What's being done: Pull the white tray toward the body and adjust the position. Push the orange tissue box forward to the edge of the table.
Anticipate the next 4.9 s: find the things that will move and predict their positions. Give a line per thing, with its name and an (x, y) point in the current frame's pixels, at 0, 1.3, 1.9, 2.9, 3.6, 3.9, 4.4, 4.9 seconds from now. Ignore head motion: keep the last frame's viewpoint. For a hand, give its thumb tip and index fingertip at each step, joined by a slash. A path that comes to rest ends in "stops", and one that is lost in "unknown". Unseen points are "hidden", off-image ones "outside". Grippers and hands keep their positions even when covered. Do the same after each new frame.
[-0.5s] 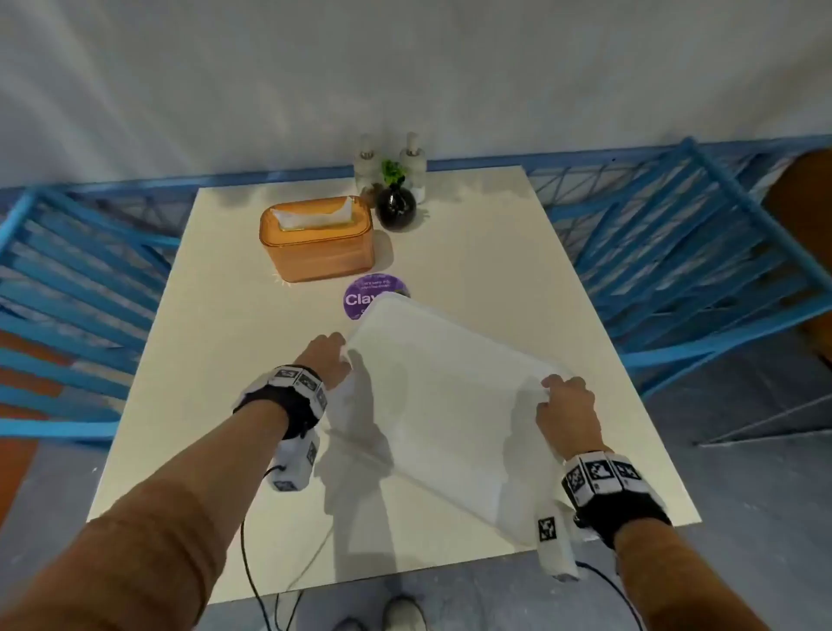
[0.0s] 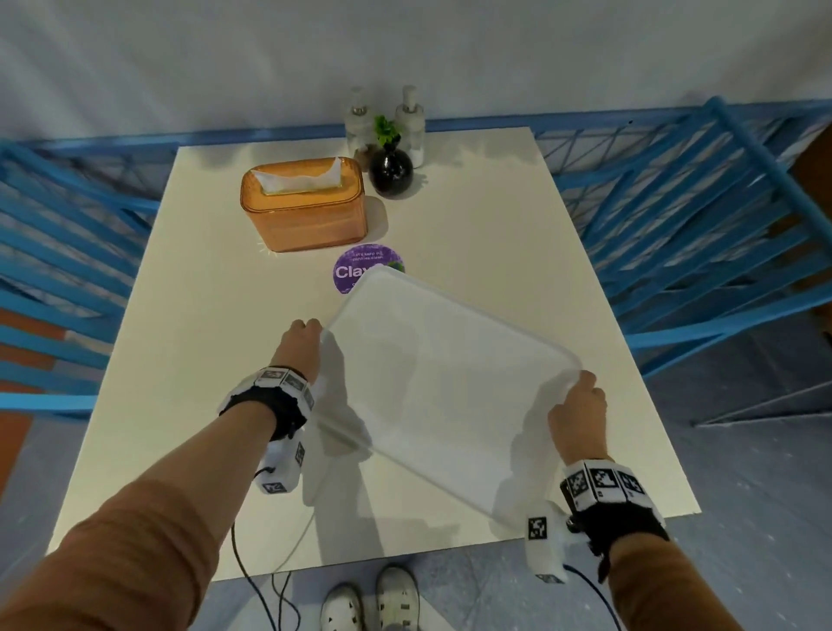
white rectangular tray: (442, 394) (278, 339) (275, 337) (272, 350) stops
orange tissue box: (306, 203) (306, 203) (306, 203) (305, 196) (248, 194) (228, 175) (221, 149) (215, 134)
left hand: (306, 351)/(314, 337) (125, 334)/(123, 340) (121, 335)/(119, 337) (256, 193)/(253, 201) (197, 190)/(201, 202) (179, 170)/(183, 181) (175, 142)/(179, 156) (168, 126)/(174, 143)
right hand: (573, 414)/(582, 382) (373, 291)/(374, 285) (368, 288)/(369, 282) (340, 189)/(343, 180) (286, 186)/(288, 183) (263, 167)/(266, 167) (251, 140)/(260, 143) (243, 125)/(255, 126)

